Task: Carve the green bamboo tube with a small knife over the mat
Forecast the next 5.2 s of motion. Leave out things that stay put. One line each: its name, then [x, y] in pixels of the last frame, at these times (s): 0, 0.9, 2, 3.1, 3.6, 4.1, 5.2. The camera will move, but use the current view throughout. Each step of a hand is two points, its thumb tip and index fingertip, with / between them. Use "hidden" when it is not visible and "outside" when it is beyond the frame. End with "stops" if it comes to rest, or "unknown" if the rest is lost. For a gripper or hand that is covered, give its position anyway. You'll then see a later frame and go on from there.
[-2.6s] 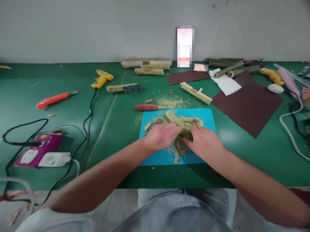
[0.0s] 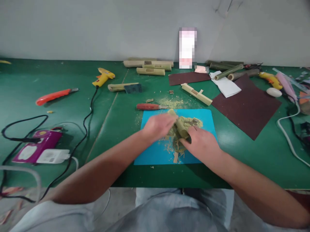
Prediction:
small thin knife blade: hidden hidden [182, 134] [173, 116] [173, 116] [182, 133] hidden
left hand: [176, 123]/[178, 121] [176, 124]/[178, 122] [178, 130]/[182, 127] [174, 123]/[176, 120] [172, 121]/[175, 117] [177, 131]/[180, 127] unknown

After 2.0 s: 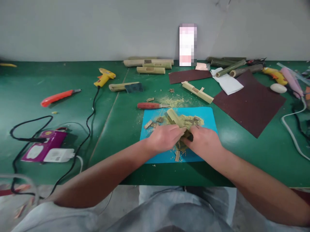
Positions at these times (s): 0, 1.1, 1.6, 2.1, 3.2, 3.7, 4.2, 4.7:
small thin knife blade: [183, 131] [174, 114] [174, 114] [183, 131] hidden [180, 127] [175, 118] [171, 110]
left hand: [179, 127]/[183, 124] [175, 120]/[177, 117] [173, 118]/[176, 115] [178, 128]/[181, 124] unknown

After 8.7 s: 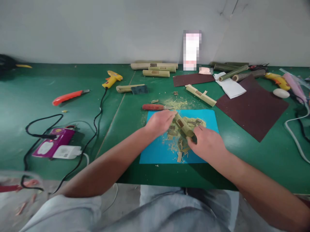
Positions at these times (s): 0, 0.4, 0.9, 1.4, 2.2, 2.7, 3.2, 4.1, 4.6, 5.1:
small thin knife blade: [174, 115] [172, 111] [173, 114] [173, 115] [174, 122] [171, 116] [175, 123] [171, 113] [174, 119] [174, 122]

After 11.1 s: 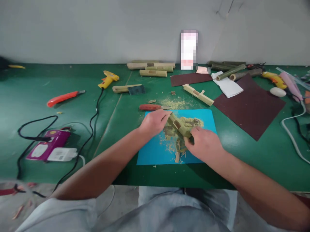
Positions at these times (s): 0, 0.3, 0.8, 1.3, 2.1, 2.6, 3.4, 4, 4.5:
small thin knife blade: [169, 114] [171, 120] [171, 118] [171, 119] [163, 114] [163, 111] [164, 111] [169, 120] [168, 116]
left hand: [170, 119]/[173, 116] [171, 122]/[175, 119] [171, 120]/[174, 117] [170, 119]/[174, 116] [165, 114]/[169, 112] [162, 111]/[165, 111] [162, 112]/[166, 111] [168, 121]/[172, 116] [167, 117]/[171, 113]
right hand: [187, 137]/[191, 138] [188, 137]/[191, 138] [187, 137]/[191, 138] [187, 137]/[191, 138] [190, 135]/[193, 132] [187, 133]/[189, 130] [187, 133]/[187, 129] [188, 131]/[189, 131] [188, 132]/[186, 128]

